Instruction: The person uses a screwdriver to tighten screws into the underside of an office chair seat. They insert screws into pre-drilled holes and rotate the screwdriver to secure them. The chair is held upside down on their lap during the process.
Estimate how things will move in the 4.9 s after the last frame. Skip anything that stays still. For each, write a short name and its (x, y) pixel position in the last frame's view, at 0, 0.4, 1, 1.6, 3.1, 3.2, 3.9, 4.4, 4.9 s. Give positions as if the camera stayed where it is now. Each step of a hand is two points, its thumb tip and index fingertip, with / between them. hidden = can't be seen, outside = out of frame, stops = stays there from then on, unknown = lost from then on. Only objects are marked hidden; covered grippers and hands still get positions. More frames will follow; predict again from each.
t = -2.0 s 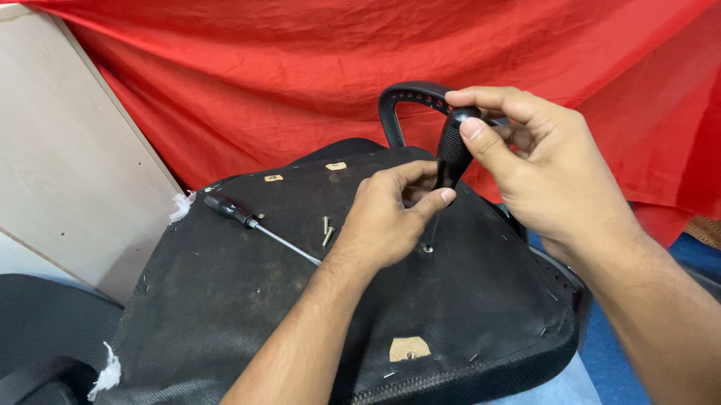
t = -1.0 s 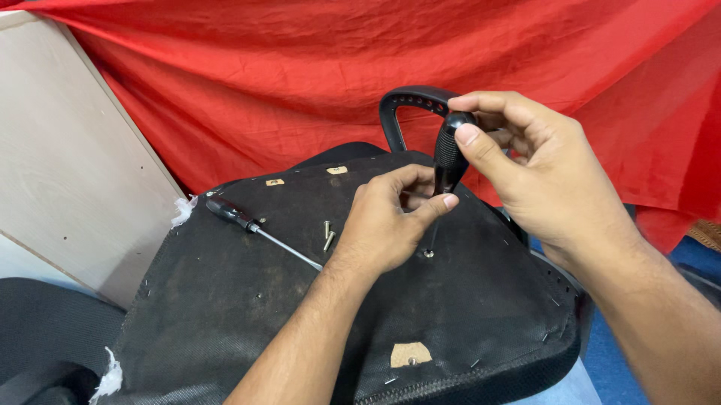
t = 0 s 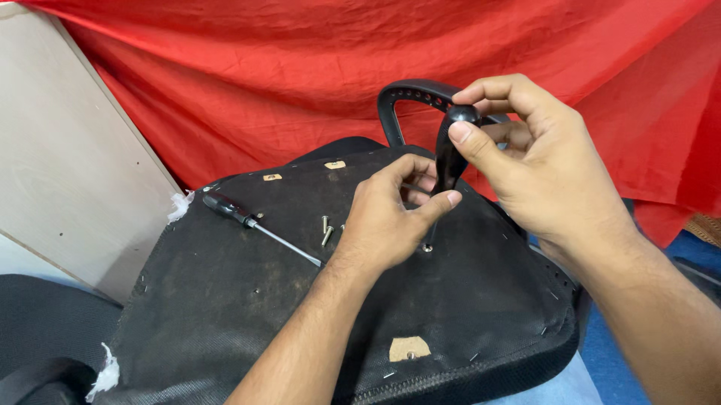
left hand: (457, 199)/(441, 181) (452, 200)/(438, 176) (454, 198)/(440, 177) (457, 201)/(442, 179) (466, 202)/(444, 181) (457, 192)/(445, 162) (465, 213)/(438, 178) (446, 210)/(442, 190) (415, 247)/(416, 239)
right hand: (457, 130)/(456, 107) (459, 125)/(447, 100) (478, 121)/(476, 87) (468, 123)/(448, 98) (460, 128)/(459, 107) (468, 124)/(462, 104) (465, 127)/(450, 107) (458, 131)/(453, 100) (463, 130)/(457, 95)

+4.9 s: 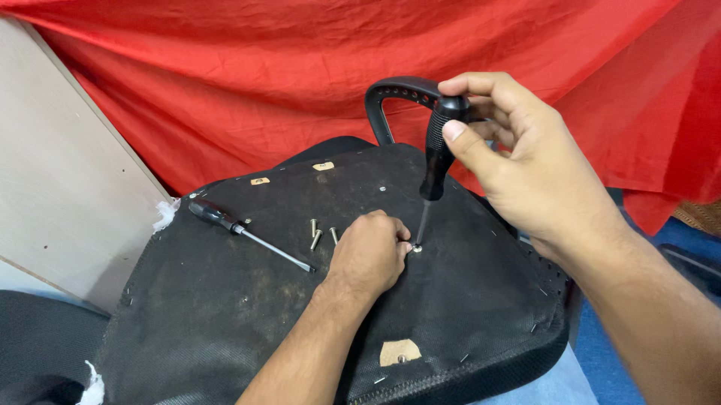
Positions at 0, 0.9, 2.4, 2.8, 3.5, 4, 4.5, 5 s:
black screwdriver with textured grip: (435, 174) (460, 161) (457, 170) (442, 173) (396, 121) (397, 126) (395, 128) (391, 125)
left hand: (406, 247)/(406, 238) (419, 249)/(403, 243) (418, 238)/(424, 232) (358, 242)/(358, 241) (353, 237)/(351, 225) stops
right hand: (446, 130)/(439, 95) (480, 115)/(491, 74) (463, 162)/(496, 79) (443, 166)/(470, 79) (392, 112)/(408, 44) (395, 117)/(405, 54) (384, 102)/(394, 60) (387, 102)/(386, 62)

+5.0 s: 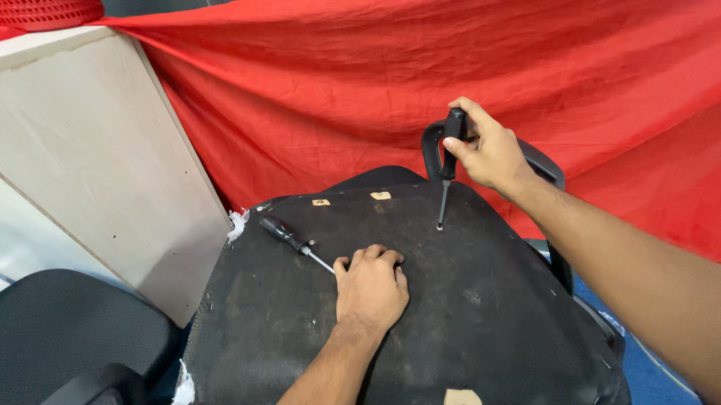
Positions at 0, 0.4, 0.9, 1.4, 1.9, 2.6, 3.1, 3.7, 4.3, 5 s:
left hand: (398, 271)/(398, 260) (399, 271)/(399, 259) (437, 170)/(430, 155) (456, 148)/(458, 138) (465, 152)/(459, 154) (464, 159)/(449, 156) (463, 166)/(451, 157) (463, 166)/(450, 156) (463, 169)/(445, 170) (463, 170)/(443, 171)
right hand: (448, 145)/(452, 107) (444, 144)/(442, 108) (458, 127)/(457, 114) (467, 130)/(455, 116) (465, 121)/(456, 115) (469, 120)/(455, 116) (461, 121)/(452, 115) (466, 121)/(452, 115) (455, 120)/(445, 115) (449, 121)/(446, 118)

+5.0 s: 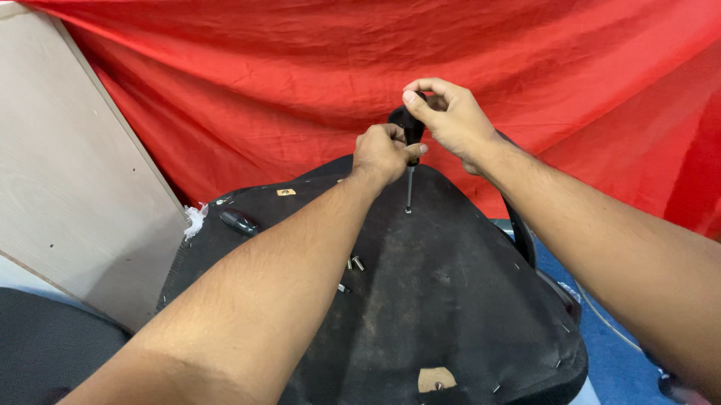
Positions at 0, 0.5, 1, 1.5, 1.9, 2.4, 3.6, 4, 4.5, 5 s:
left hand: (425, 151)/(406, 152) (422, 149)/(412, 149) (425, 154)/(406, 154) (424, 153)/(409, 149) (420, 152)/(412, 150) (422, 155)/(402, 155) (423, 149)/(412, 140) (426, 150)/(406, 143) (423, 150)/(412, 139) (425, 150)/(410, 134)
right hand: (408, 99)/(405, 97) (414, 104)/(406, 93) (411, 105)/(407, 95) (417, 106)/(415, 90) (415, 103)/(407, 97) (409, 102)/(408, 99) (419, 102)/(410, 89) (415, 100)/(420, 94) (422, 100)/(416, 94) (416, 99)/(415, 92)

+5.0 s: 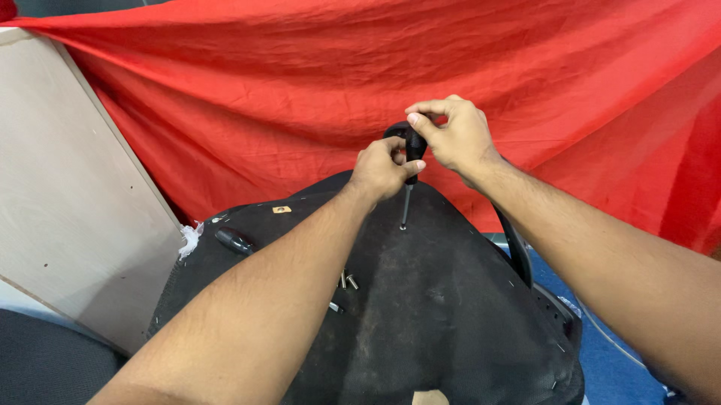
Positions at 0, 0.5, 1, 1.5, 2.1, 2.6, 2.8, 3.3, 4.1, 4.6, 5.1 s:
left hand: (422, 167)/(408, 152) (417, 168)/(404, 161) (417, 168)/(408, 160) (421, 173)/(402, 167) (419, 170)/(402, 163) (418, 170)/(408, 158) (418, 171)/(404, 169) (422, 172)/(403, 171) (424, 177)/(402, 174) (415, 173)/(406, 166) (420, 174)/(399, 168)
right hand: (413, 118)/(411, 111) (418, 118)/(410, 108) (411, 121)/(406, 111) (407, 125)/(404, 115) (411, 126)/(403, 112) (407, 124)/(396, 115) (406, 123)/(395, 106) (402, 125)/(396, 118) (408, 127)/(405, 123) (418, 127)/(409, 111) (403, 124)/(398, 119)

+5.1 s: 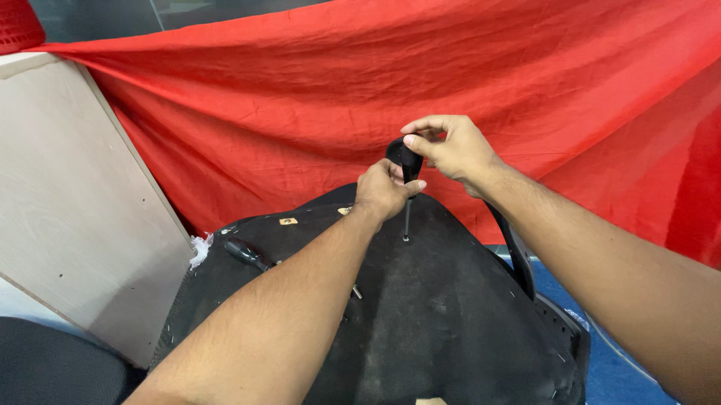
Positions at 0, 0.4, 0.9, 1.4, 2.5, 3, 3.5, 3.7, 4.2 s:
left hand: (423, 187)/(403, 182) (418, 186)/(408, 185) (424, 190)/(401, 186) (420, 188)/(405, 187) (427, 191)/(396, 187) (422, 189)/(411, 183) (428, 190)/(419, 188) (428, 192)/(414, 190) (428, 193)/(413, 193)
right hand: (406, 140)/(401, 135) (410, 141)/(401, 134) (405, 142)/(401, 138) (412, 141)/(404, 133) (408, 148)/(404, 140) (423, 144)/(410, 135) (421, 144)/(413, 134) (424, 143)/(419, 136) (417, 145)/(409, 139)

